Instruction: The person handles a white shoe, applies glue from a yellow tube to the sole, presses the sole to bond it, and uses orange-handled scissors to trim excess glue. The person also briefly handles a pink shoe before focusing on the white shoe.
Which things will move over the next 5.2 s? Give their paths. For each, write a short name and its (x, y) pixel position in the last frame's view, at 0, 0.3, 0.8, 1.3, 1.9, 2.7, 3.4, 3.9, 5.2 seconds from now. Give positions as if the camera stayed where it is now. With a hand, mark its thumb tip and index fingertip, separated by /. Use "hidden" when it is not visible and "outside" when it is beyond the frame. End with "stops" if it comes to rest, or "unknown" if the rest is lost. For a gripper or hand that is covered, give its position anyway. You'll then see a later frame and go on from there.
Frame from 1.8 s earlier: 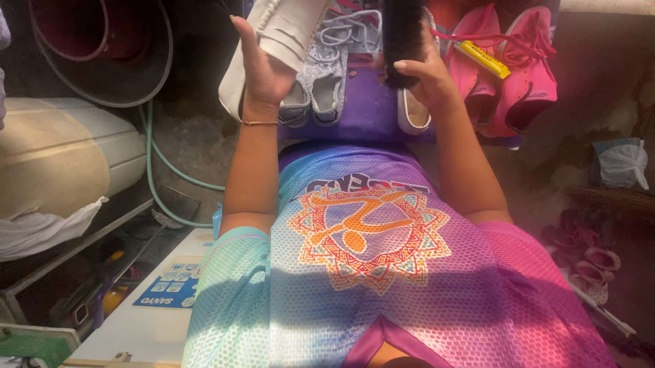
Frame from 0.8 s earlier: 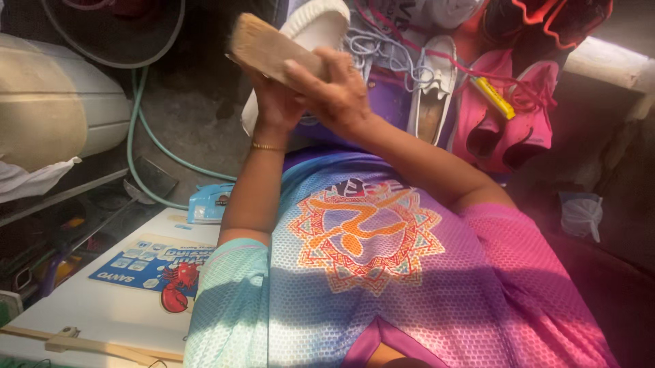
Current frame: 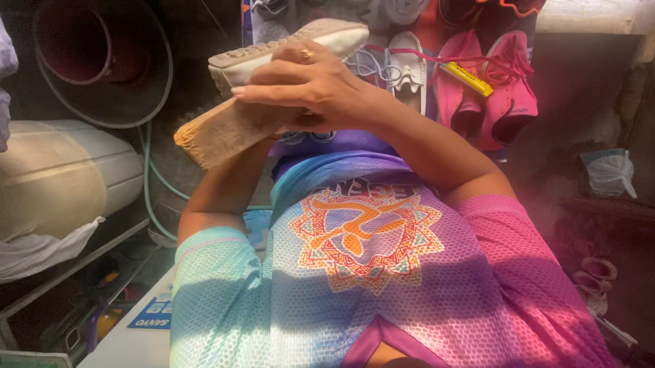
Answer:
white leather loafer: (281, 53) (279, 68) (278, 44) (301, 26) (319, 28) (340, 30) (337, 44) (391, 84) (385, 100)
wooden shoe brush with black bristles: (235, 125) (353, 45) outside (395, 21) (397, 51) (390, 68) (321, 120) (349, 59) (349, 59)
left hand: (328, 85)/(322, 51) (325, 93)/(323, 65) (287, 77)/(294, 61) (281, 27)/(308, 2) unknown
right hand: (307, 118)/(281, 90) (356, 70)/(347, 18) (451, 7)/outside (393, 39)/(404, 20) (392, 78)/(374, 74) (366, 90)/(409, 56) (325, 90)/(317, 74) (401, 82)/(393, 62) (396, 113)/(405, 83)

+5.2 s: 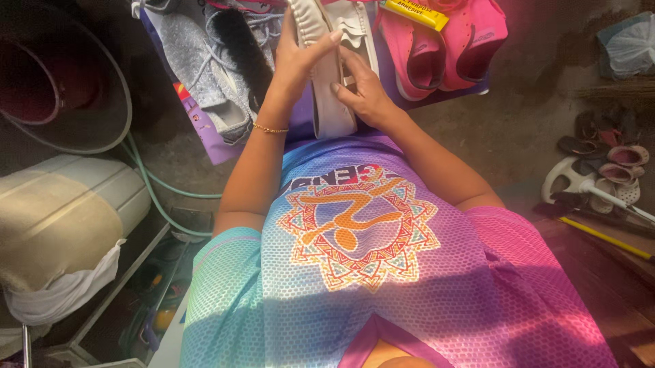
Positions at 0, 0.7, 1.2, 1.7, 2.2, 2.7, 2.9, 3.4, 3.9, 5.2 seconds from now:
yellow glue tube: (414, 12) (414, 12) (414, 12) (414, 12) (406, 12) (423, 33) (427, 47) (352, 86) (330, 73) (392, 73)
left hand: (335, 39)/(311, 3) (336, 46)/(291, 1) (324, 41)/(295, 17) (329, 50)/(299, 22) (325, 46)/(281, 13) (345, 28)/outside (376, 56)/(387, 26) (335, 89)/(335, 67) (306, 90)/(282, 67) unknown
right hand: (335, 85)/(337, 44) (345, 63)/(333, 56) (332, 32)/(335, 12) (321, 23)/(322, 13) (397, 31)/(408, 2) (436, 43)/(429, 25) (442, 59)/(427, 46) (360, 106)/(339, 93) (330, 90)/(320, 61) (376, 88)/(395, 71)

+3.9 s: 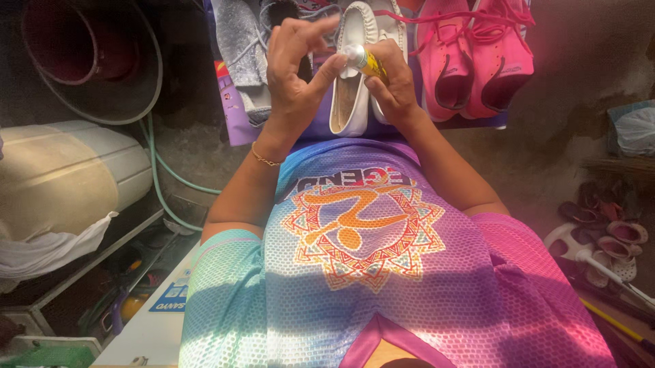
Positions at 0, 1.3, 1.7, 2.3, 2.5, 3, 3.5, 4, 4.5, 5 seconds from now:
white leather loafer: (351, 74) (351, 74) (351, 74) (351, 74) (354, 66) (351, 71) (347, 61) (340, 63) (340, 55) (345, 55)
yellow glue tube: (368, 63) (423, 82) (438, 94) (432, 86) (424, 70) (412, 71) (419, 70) (413, 48) (435, 27) (416, 21)
right hand: (367, 77)/(362, 51) (405, 94)/(425, 81) (415, 103)/(437, 90) (411, 98)/(431, 82) (408, 88)/(419, 70) (412, 81)/(420, 61) (425, 83)/(430, 56) (427, 53)/(423, 35) (452, 13)/(442, 5) (411, 21)/outside

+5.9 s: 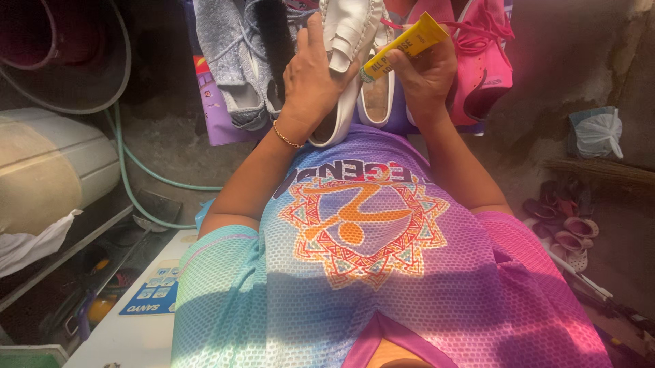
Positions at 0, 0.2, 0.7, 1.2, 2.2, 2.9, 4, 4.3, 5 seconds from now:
white leather loafer: (343, 63) (342, 64) (345, 66) (346, 62) (346, 62) (347, 61) (353, 52) stops
yellow glue tube: (403, 47) (404, 48) (408, 51) (410, 58) (413, 64) (420, 54) (426, 39) (422, 46) (404, 39)
left hand: (361, 60)/(317, 13) (363, 60)/(319, 13) (362, 62)/(319, 14) (362, 62)/(321, 12) (363, 62)/(322, 10) (366, 65)/(325, 9) (363, 59)/(327, 7) (361, 62)/outside (355, 68)/outside
right hand: (392, 55)/(412, 31) (395, 55)/(415, 33) (402, 56)/(425, 32) (401, 60)/(424, 37) (408, 68)/(427, 51) (420, 55)/(439, 39) (421, 44)/(447, 27) (414, 51)/(441, 36) (425, 28)/(406, 23)

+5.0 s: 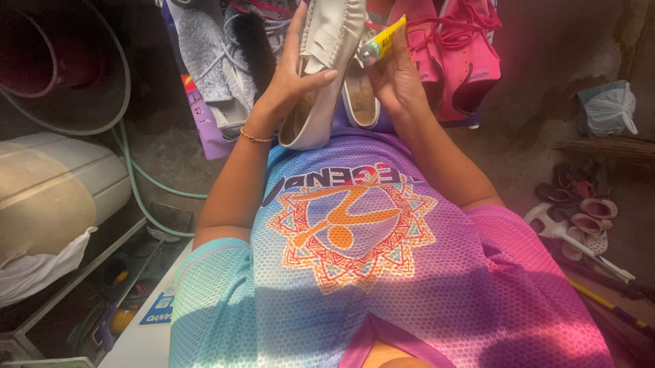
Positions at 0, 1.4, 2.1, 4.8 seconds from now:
white leather loafer: (320, 65) (301, 74) (293, 83) hidden
yellow glue tube: (383, 42) (354, 28) (354, 28) (382, 39)
left hand: (333, 78)/(302, 7) (310, 30)/(318, 5) (302, 26)/(271, 5) unknown
right hand: (402, 30)/(383, 25) (368, 12)/(343, 19) (381, 5)/(374, 1) (375, 42)/(403, 22)

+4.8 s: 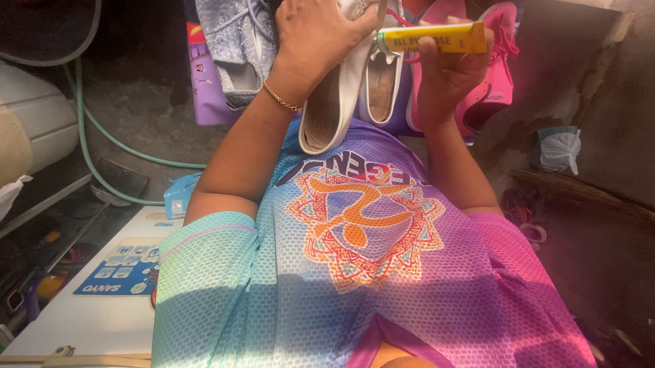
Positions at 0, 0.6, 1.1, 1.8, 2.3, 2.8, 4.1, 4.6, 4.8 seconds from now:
white leather loafer: hidden (337, 70) (336, 69) (337, 68) (337, 59) (334, 60) (332, 62) (315, 68) (318, 74)
yellow glue tube: (432, 40) (438, 9) (438, 5) (426, 10) outside outside (401, 13) (414, 88) (402, 94)
right hand: (424, 41)/(458, 27) (427, 12)/outside (430, 5)/outside (433, 2)/outside outside outside outside (419, 83)/(408, 81) (411, 86)/(400, 87)

